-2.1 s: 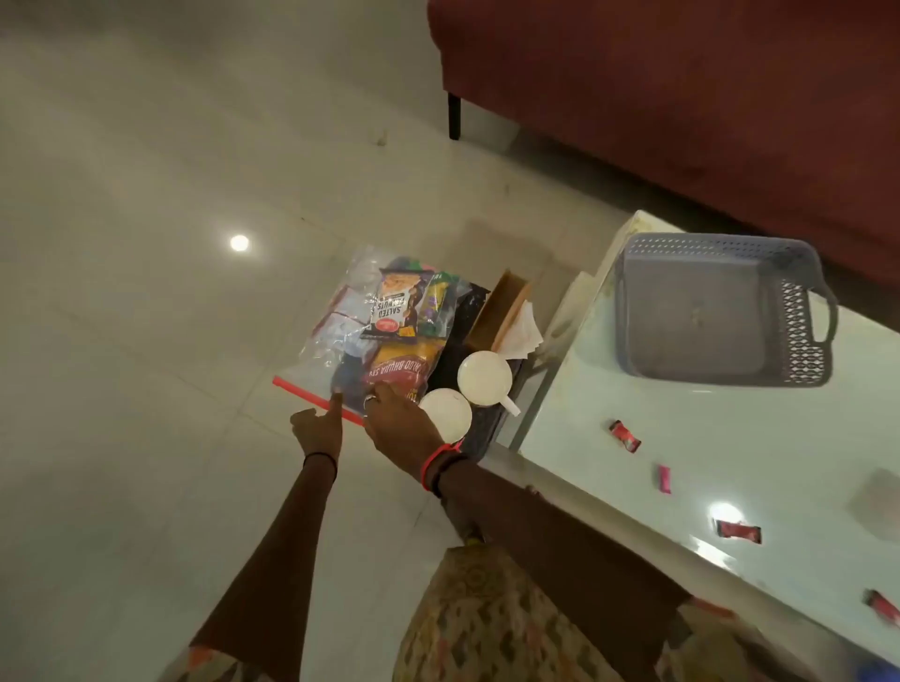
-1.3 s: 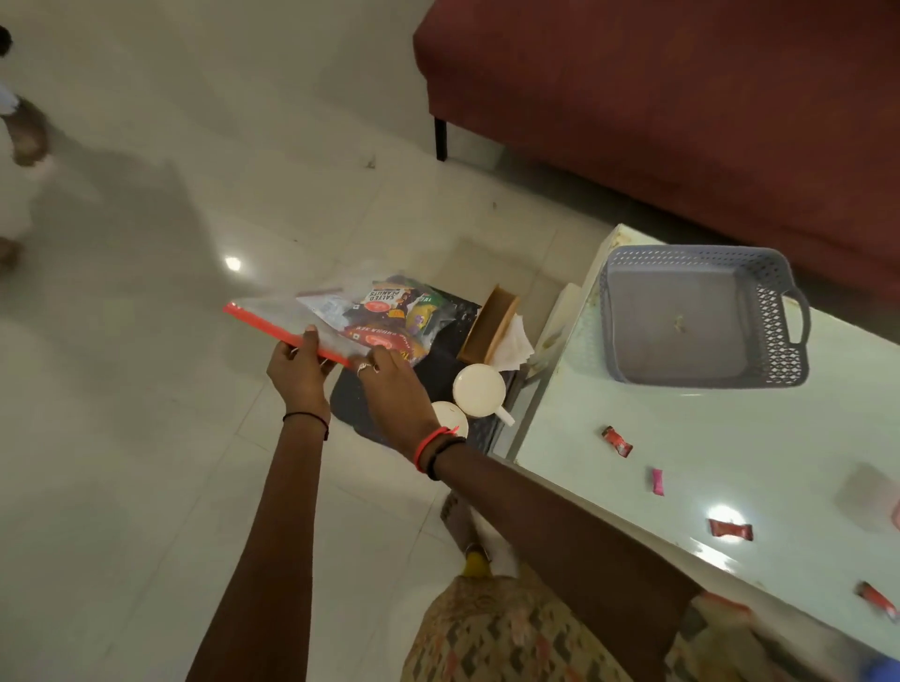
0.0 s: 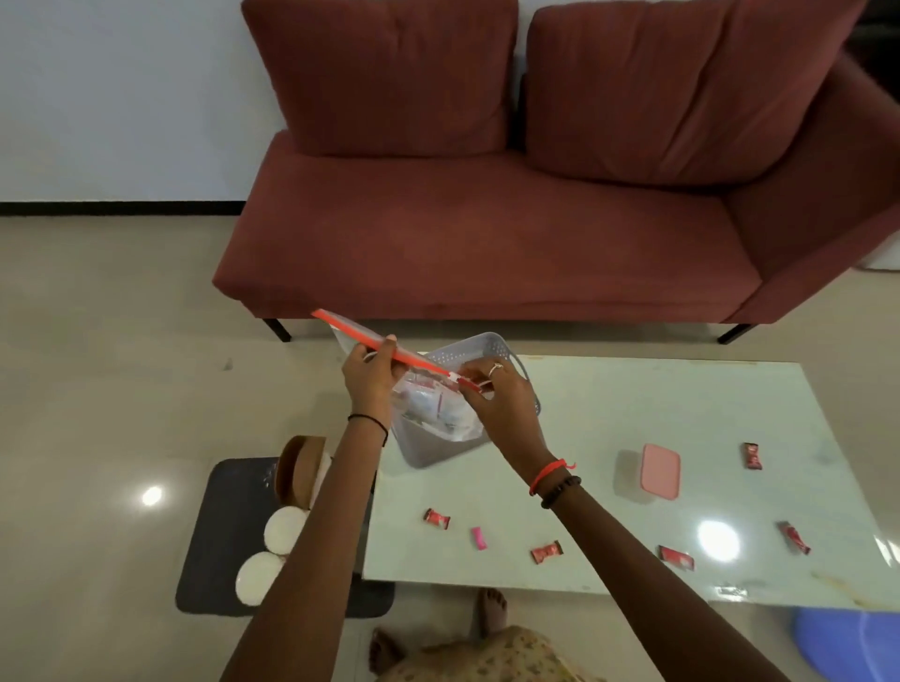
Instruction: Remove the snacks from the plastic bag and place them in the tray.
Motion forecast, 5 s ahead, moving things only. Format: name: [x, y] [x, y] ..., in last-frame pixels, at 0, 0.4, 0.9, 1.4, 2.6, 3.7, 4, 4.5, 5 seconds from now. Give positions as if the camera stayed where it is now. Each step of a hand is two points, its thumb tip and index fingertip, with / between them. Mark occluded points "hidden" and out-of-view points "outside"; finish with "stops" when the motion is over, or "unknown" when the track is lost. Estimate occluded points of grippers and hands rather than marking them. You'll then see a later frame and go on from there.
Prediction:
clear zip bag with red seal: [425, 394] [497, 416] [532, 450] [522, 459] [527, 439] [449, 473] [436, 465] [417, 421] [414, 376]
red and yellow snack packet: hidden hidden hidden hidden hidden [448, 444] [432, 426] [422, 397] [509, 328]
white snack packet with red stripe: [436, 405] [511, 422] [540, 454] [530, 459] hidden hidden hidden [408, 433] [405, 386]
left hand: [394, 340]/[392, 345] [453, 360]/[461, 381] [538, 415]/[533, 403] [529, 416]/[514, 410] [512, 426]/[502, 434] [427, 419]/[418, 423] [414, 417]/[408, 419] [397, 381]/[390, 382] [388, 351]/[382, 354]
right hand: [463, 383]/[465, 378] [539, 394]/[536, 399] [556, 414]/[547, 413] [546, 406]/[540, 406] [552, 367]/[546, 366] [495, 470]/[488, 462] [434, 433]/[444, 425] [432, 390]/[435, 380] [508, 333]/[516, 327]

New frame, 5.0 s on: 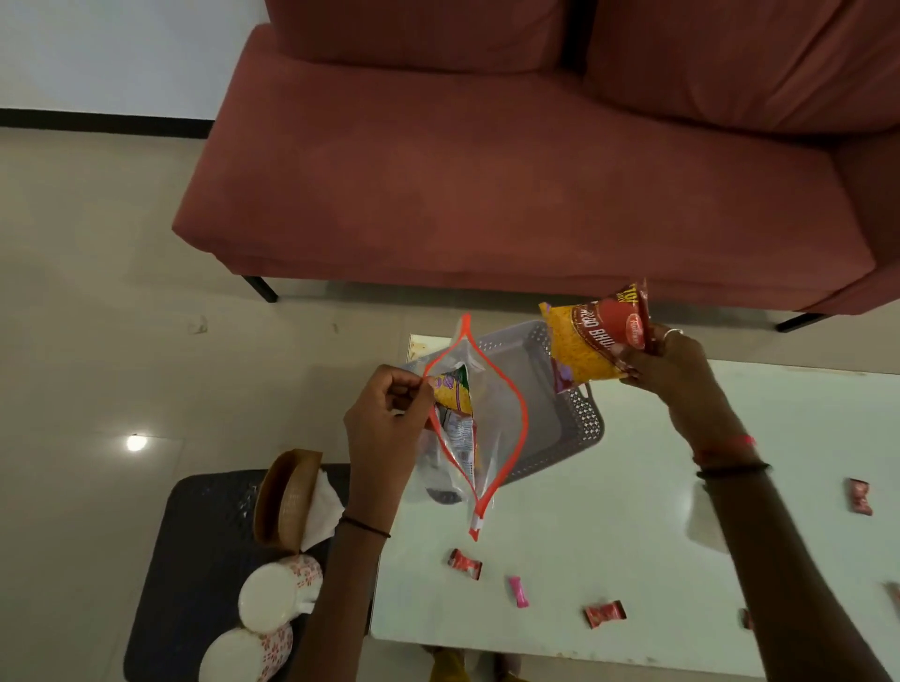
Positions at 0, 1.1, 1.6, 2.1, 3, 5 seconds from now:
clear zip bag with red seal: [471, 426] [470, 423] [525, 516] [587, 549] [504, 497] [516, 535]
red and yellow snack packet: [596, 337] [542, 354] [553, 359] stops
dark salted peanuts packet: hidden hidden hidden hidden [627, 391] [599, 415]
white snack packet with red stripe: [456, 443] [462, 438] [517, 531] [509, 525] [497, 516] hidden
green and yellow snack packet: [450, 392] [451, 391] [514, 431] [577, 493] [485, 467] [526, 473]
left hand: [429, 383]/[419, 386] [427, 393]/[420, 395] [491, 446]/[484, 446] [543, 489]/[534, 491] [452, 447]/[441, 448] [501, 474]/[491, 474]
right hand: [604, 351]/[611, 338] [565, 339]/[573, 341] [492, 446]/[487, 450] [522, 475]/[519, 462] [650, 392]/[649, 389] [490, 470]/[490, 469]

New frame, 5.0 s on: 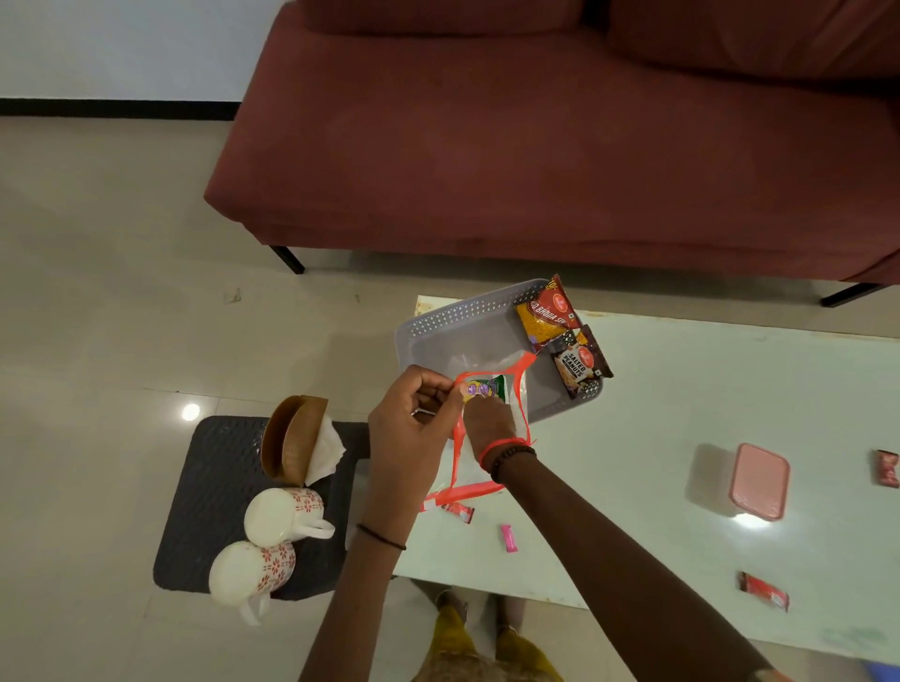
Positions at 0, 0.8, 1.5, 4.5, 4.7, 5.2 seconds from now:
clear zip bag with red seal: [471, 443] [441, 416] [391, 372] [478, 427] [460, 413] [414, 354]
white snack packet with red stripe: hidden [467, 386] [534, 328] [511, 326] stops
green and yellow snack packet: [484, 388] [438, 374] [402, 363] [465, 403] [479, 362] [600, 331]
left hand: [460, 387]/[451, 388] [396, 345]/[386, 350] [344, 324]/[337, 327] [446, 360]/[436, 364] [420, 341]/[411, 348] [376, 322]/[369, 327]
right hand: [475, 409]/[477, 411] [490, 402]/[490, 389] [550, 336]/[557, 327] [485, 399]/[486, 343] [480, 371]/[504, 297] [595, 341]/[615, 323]

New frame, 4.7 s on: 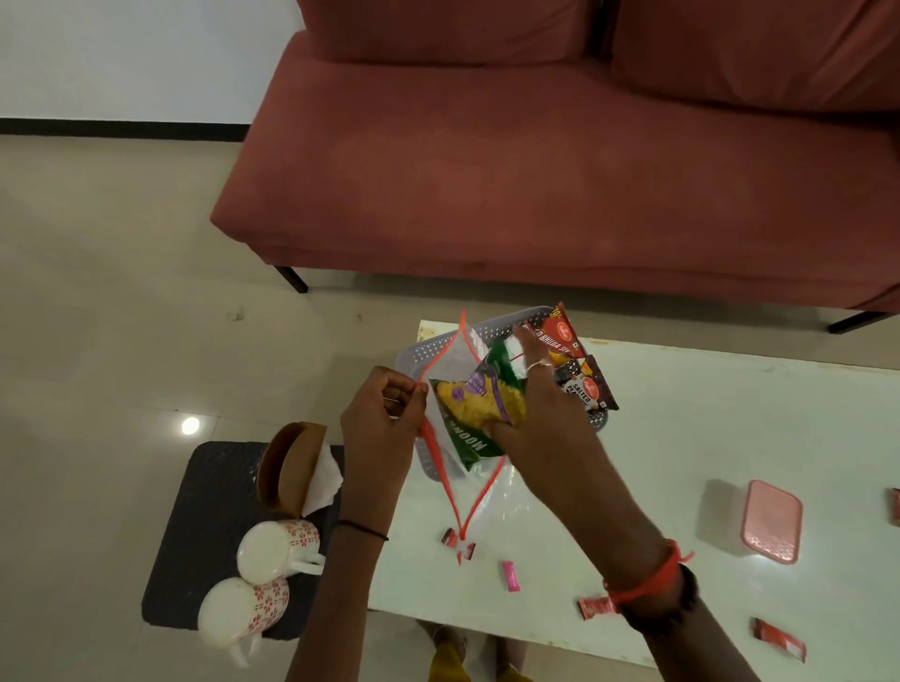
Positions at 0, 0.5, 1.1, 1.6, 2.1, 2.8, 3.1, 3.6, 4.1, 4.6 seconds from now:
clear zip bag with red seal: [461, 457] [414, 395] [425, 406] [394, 396] [380, 390] [390, 393] [397, 401] [388, 417] [404, 456] [504, 503]
green and yellow snack packet: [481, 404] [605, 367] [560, 405] [544, 410] stops
left hand: [421, 380]/[411, 387] [376, 361]/[369, 366] [355, 384]/[347, 383] [326, 380]/[326, 381] [318, 381]/[316, 381] [324, 383]/[324, 380] [325, 391]/[327, 389] [333, 406]/[336, 409] [385, 438]/[395, 436] [423, 469]/[404, 448]
right hand: [482, 415]/[507, 338] [600, 377]/[620, 358] [573, 406]/[575, 385] [545, 359]/[551, 354] [544, 350]/[552, 351] [548, 351]/[552, 342] [556, 346]/[561, 347] [519, 375]/[528, 360] [428, 478]/[435, 378] [529, 498]/[520, 466]

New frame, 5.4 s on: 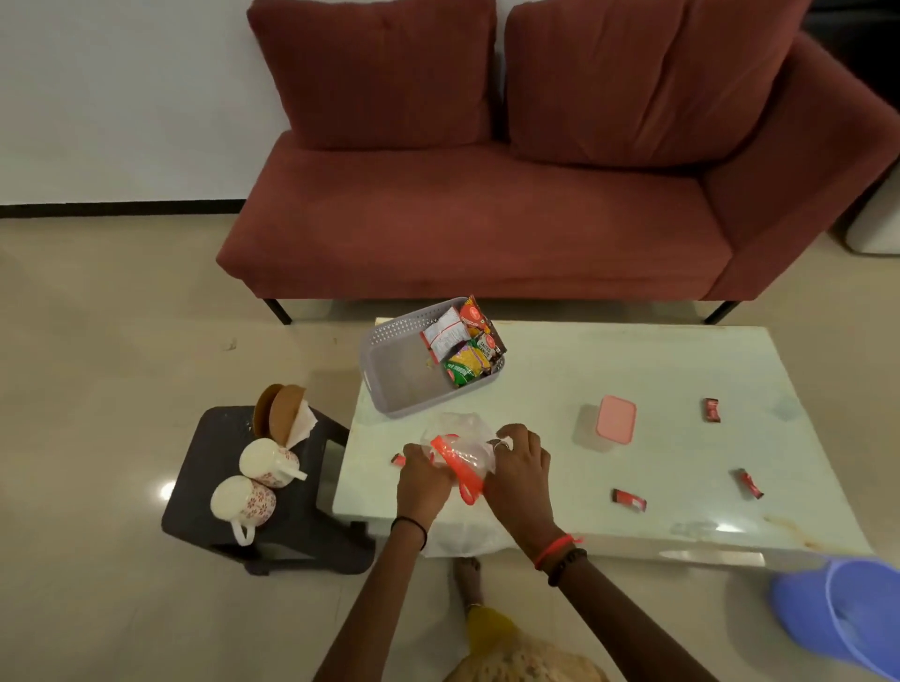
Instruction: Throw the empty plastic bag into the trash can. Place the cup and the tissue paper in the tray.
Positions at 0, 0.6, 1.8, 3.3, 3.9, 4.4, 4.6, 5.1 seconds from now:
clear zip bag with red seal: [460, 457] [612, 547] outside [864, 596] [864, 596] hidden hidden hidden
left hand: [451, 463]/[431, 452] [668, 501]/[627, 506] outside [600, 490]/[574, 478] [383, 537]/[363, 532] [291, 500]/[256, 505] [267, 493]/[221, 493] [256, 494]/[216, 479]
right hand: [486, 471]/[491, 453] [639, 568]/[693, 480] outside [675, 490]/[664, 468] [491, 505]/[487, 481] [371, 454]/[369, 438] [332, 447]/[331, 432] [264, 468]/[260, 432]

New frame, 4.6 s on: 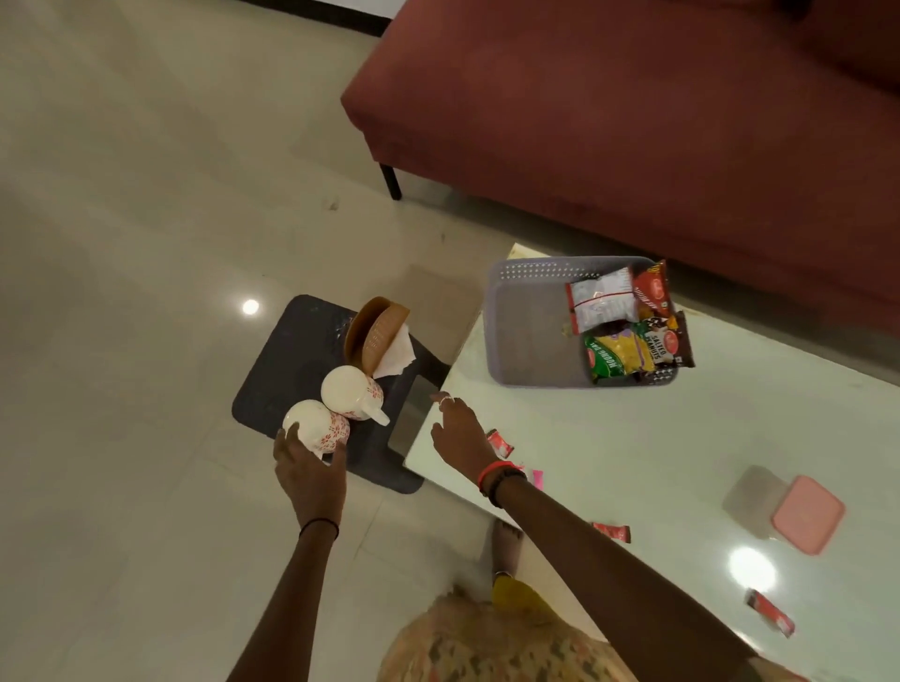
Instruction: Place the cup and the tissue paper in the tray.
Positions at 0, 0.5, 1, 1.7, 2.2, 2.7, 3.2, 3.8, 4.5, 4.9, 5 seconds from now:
white floral mug: [315, 426] [317, 422] [311, 421] [378, 389] [515, 299] [547, 299] [567, 295] [573, 286] [565, 287] stops
white floral mug: [352, 392] [346, 391] [345, 395] [489, 370] [572, 349] stops
left hand: [347, 449]/[297, 430] [333, 433]/[294, 397] [330, 434]/[286, 400] [401, 403]/[363, 354] [527, 323]/[508, 269] [555, 320]/[546, 271] [569, 316]/[569, 268] [570, 286]/[558, 248] [390, 350]/[350, 319] [376, 346]/[355, 324] [370, 343]/[356, 325]
right hand: [435, 425]/[436, 401] [348, 411]/[353, 363] [343, 412]/[340, 364] [468, 379]/[521, 349] [549, 341]/[610, 343] [554, 339]/[612, 346] [557, 345]/[595, 348] [568, 349]/[607, 353] [431, 324]/[426, 286] [394, 316]/[366, 292] [393, 316]/[370, 296]

